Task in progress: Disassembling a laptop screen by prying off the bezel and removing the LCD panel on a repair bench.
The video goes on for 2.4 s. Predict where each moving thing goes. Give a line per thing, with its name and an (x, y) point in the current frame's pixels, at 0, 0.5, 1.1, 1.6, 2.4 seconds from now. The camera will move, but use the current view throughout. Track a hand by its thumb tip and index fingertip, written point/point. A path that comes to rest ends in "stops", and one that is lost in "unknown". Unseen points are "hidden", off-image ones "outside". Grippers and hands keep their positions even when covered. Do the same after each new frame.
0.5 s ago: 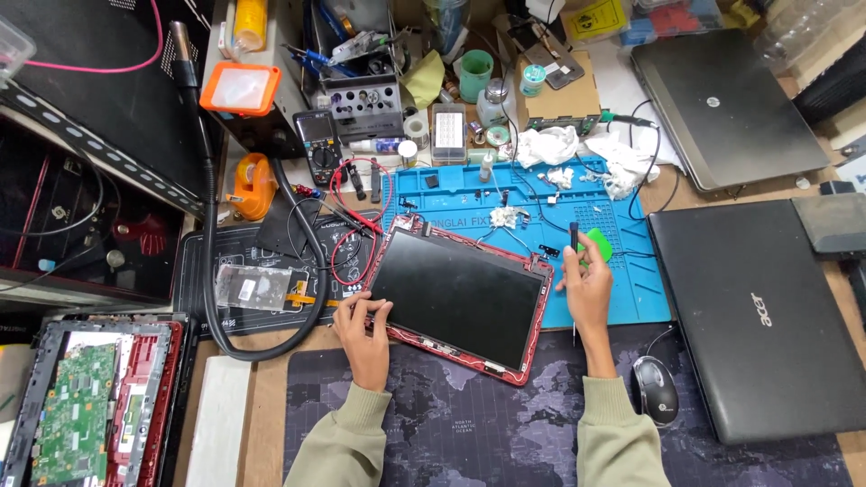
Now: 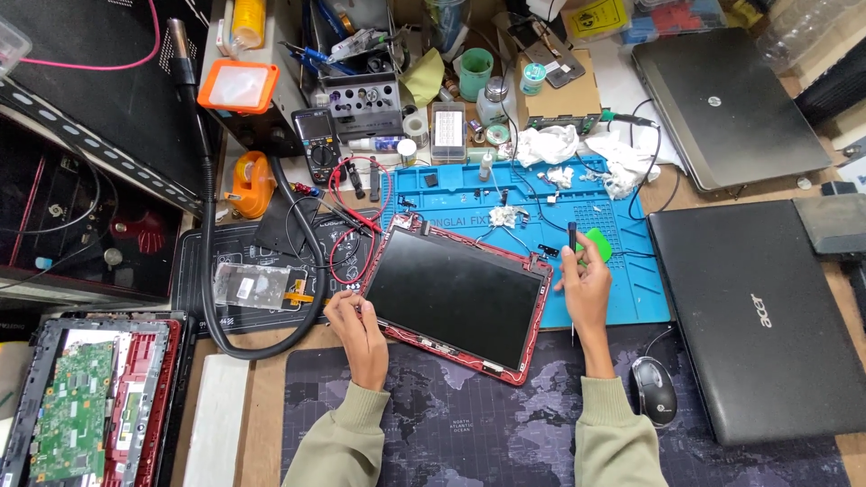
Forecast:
left hand: (365, 304)/(368, 308) (380, 302)/(379, 306) (380, 302)/(380, 303) (435, 277)/(435, 280) (541, 238)/(540, 238)

